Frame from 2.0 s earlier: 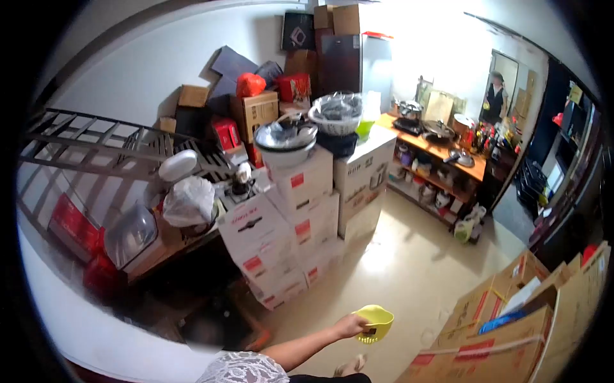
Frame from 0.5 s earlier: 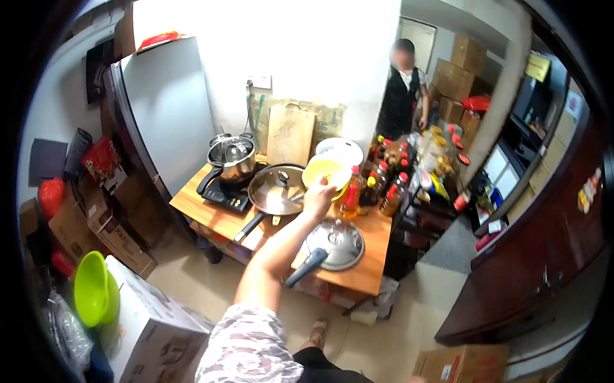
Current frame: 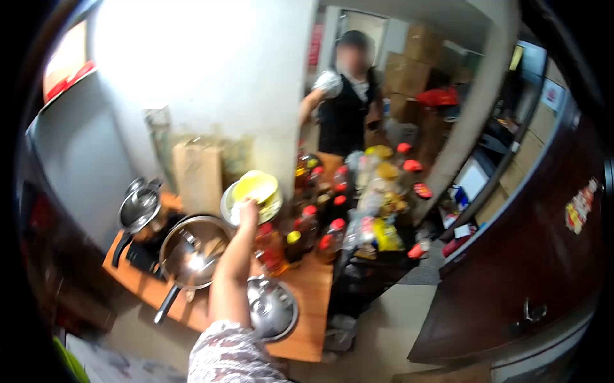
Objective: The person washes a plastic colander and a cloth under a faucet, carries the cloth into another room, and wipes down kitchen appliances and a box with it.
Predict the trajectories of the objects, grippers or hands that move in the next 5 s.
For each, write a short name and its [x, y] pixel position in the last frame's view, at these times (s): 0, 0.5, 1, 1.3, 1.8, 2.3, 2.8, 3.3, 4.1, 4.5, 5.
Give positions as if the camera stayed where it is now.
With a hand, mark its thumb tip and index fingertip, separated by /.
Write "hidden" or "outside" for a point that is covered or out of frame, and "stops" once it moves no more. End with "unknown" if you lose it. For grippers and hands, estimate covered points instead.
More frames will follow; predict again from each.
dark navy cloth: hidden hidden [482, 262] [471, 249] [458, 186] [436, 150] [408, 125] [363, 114] [290, 136] [267, 155] [265, 154]
left hand: [262, 206]/[258, 204] [454, 298]/[447, 298] [494, 257]/[486, 250] [474, 229]/[466, 223] [463, 150]/[456, 145] [442, 123]/[436, 120] [408, 125]/[406, 126] [365, 115]/[364, 115] [289, 143]/[287, 144] [278, 154]/[277, 159] [272, 160]/[272, 165]
right hand: outside [454, 351]/[456, 346] [487, 259]/[479, 263] [471, 251]/[467, 249] [460, 187]/[457, 185] [439, 152]/[436, 151] [411, 124]/[407, 122] [368, 115]/[366, 117] [278, 132]/[272, 130] [264, 159]/[251, 156] [262, 154]/[257, 157]

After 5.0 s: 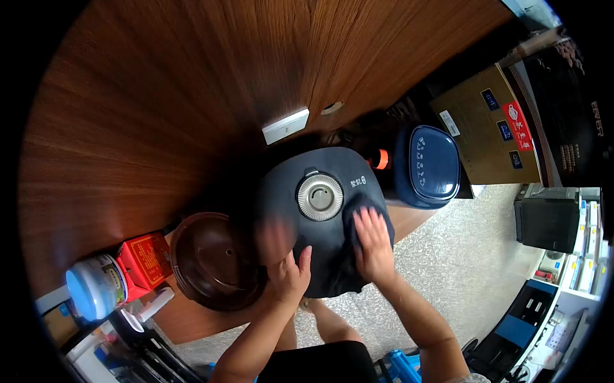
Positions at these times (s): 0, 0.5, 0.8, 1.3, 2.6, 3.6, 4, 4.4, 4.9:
dark navy cloth: [347, 251] [350, 248] [348, 256] [318, 230] [336, 249] [319, 220] [324, 204] [319, 192] [320, 192]
left hand: [308, 250]/[286, 228] [293, 245]/[277, 226] [304, 249]/[271, 228] [314, 260]/[291, 229] [313, 224]/[294, 188] [360, 294]/[366, 272] [366, 296]/[357, 266] [263, 239]/[280, 227] [262, 241]/[274, 231]
right hand: [359, 244]/[358, 214] [336, 266]/[344, 229] [350, 255]/[352, 222] [290, 217]/[306, 178] [360, 212]/[337, 200] [277, 175]/[283, 149] [296, 160]/[317, 136] [252, 143]/[295, 129] [253, 133]/[284, 124]

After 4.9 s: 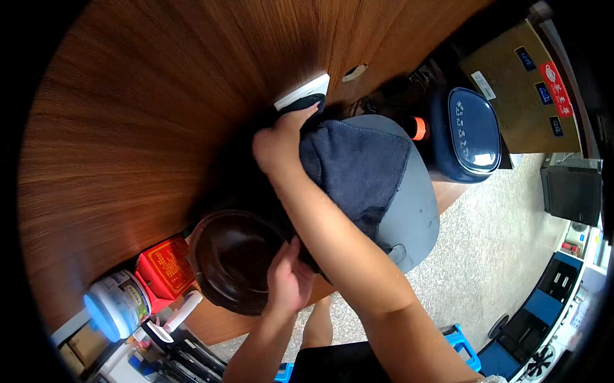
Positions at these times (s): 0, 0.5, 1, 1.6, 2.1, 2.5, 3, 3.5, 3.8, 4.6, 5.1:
dark navy cloth: [353, 172] [311, 208] [308, 241] [272, 232] [285, 220] [264, 276] [261, 275] [247, 284] [280, 317] [248, 268] [246, 274]
brown ceramic pot lid: [238, 261] [238, 261] [238, 261] [238, 261] [238, 261] [238, 261] [238, 261] [206, 283] [220, 276] [232, 268] [236, 267]
left hand: [291, 240]/[304, 225] [299, 246]/[302, 219] [297, 279]/[304, 233] [247, 274]/[252, 243] [277, 267]/[278, 217] [282, 323]/[273, 281] [283, 337]/[276, 319] [234, 304]/[216, 299] [231, 279]/[219, 276] [232, 272]/[231, 274] [232, 273]/[232, 278]
right hand: [263, 112]/[300, 97] [292, 115]/[296, 103] [292, 111]/[291, 106] [268, 125]/[271, 117] [308, 104]/[309, 88] [242, 183]/[253, 127] [230, 273]/[218, 248] [269, 266]/[255, 244] [314, 333]/[303, 308] [216, 252]/[208, 234] [209, 252]/[205, 238]

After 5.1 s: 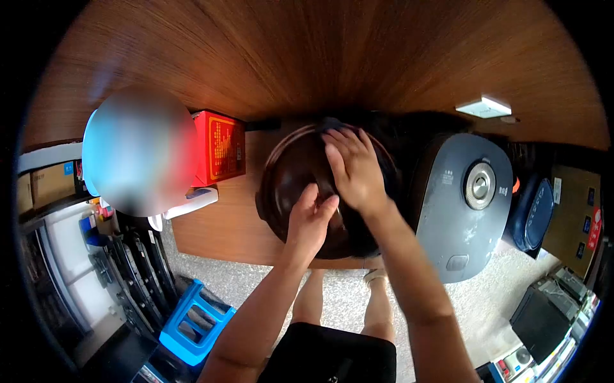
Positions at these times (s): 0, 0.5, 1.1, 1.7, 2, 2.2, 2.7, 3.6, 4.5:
dark navy cloth: [360, 206] [357, 250] [339, 254] [285, 217] [293, 211] [280, 244] [334, 251] [339, 239] [321, 281]
brown ceramic pot lid: [322, 191] [332, 193] [331, 189] [331, 189] [331, 189] [331, 189] [331, 189] [317, 191] [349, 191]
left hand: [338, 196]/[329, 201] [332, 222]/[323, 210] [329, 286]/[329, 263] [272, 234]/[256, 191] [266, 236]/[244, 201] [278, 271]/[275, 250] [343, 220]/[346, 194] [324, 232]/[329, 220] [343, 262]/[348, 219]
right hand: [335, 160]/[333, 142] [365, 266]/[362, 257] [322, 290]/[330, 272] [269, 236]/[283, 207] [254, 190]/[271, 164] [291, 257]/[289, 237] [333, 260]/[351, 244] [298, 190]/[283, 178] [341, 289]/[342, 275]

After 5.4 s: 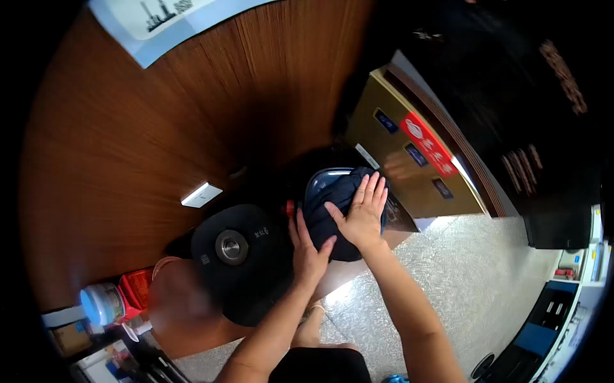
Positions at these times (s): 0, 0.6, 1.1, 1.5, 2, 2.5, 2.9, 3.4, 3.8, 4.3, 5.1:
dark navy cloth: [341, 213] [334, 231] [341, 213] [363, 248] [383, 229] [340, 264] [361, 256] [388, 244] [390, 235] [458, 308] [531, 256]
left hand: [332, 238]/[300, 211] [349, 263]/[325, 238] [321, 193]/[303, 174] [328, 192]/[315, 177] [345, 197]/[327, 167] [361, 199]/[355, 171] [360, 199]/[356, 171] [362, 194]/[363, 171] [367, 191]/[364, 167] [396, 267]/[388, 255] [490, 294]/[488, 254]
right hand: [329, 204]/[369, 175] [339, 242]/[326, 209] [344, 175]/[354, 166] [375, 253]/[386, 235] [386, 221]/[390, 208] [339, 279]/[325, 265] [283, 224]/[286, 205] [389, 247]/[390, 229] [398, 217]/[388, 218] [488, 286]/[475, 283] [540, 243]/[534, 235]

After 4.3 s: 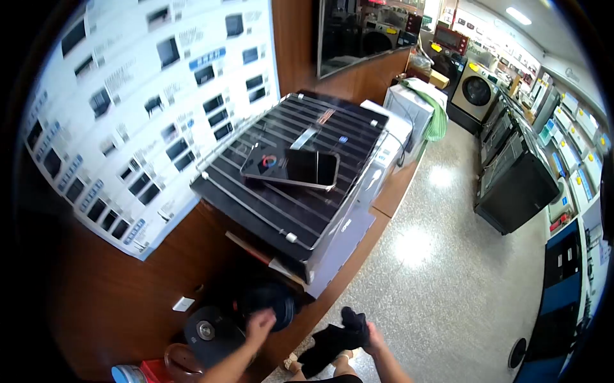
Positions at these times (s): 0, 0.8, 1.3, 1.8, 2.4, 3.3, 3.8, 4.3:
dark navy cloth: [338, 340] [396, 286] [364, 243] [370, 259] [395, 256] [443, 145] [379, 135] [345, 126]
black power cord: [395, 142] [395, 142] [395, 142] [395, 142] [395, 142] [395, 142] [390, 106] [376, 111]
left hand: [275, 321]/[271, 316] [378, 324]/[365, 297] [363, 270]/[367, 270] [376, 276]/[376, 276] [398, 261]/[392, 258] [405, 140]/[408, 138] [406, 112]/[404, 112] [364, 160]/[353, 165]
right hand: [363, 320]/[349, 321] [409, 271]/[395, 269] [348, 227]/[354, 216] [358, 239]/[353, 231] [387, 244]/[382, 247] [451, 143]/[439, 138] [393, 152]/[383, 140] [338, 127]/[329, 119]

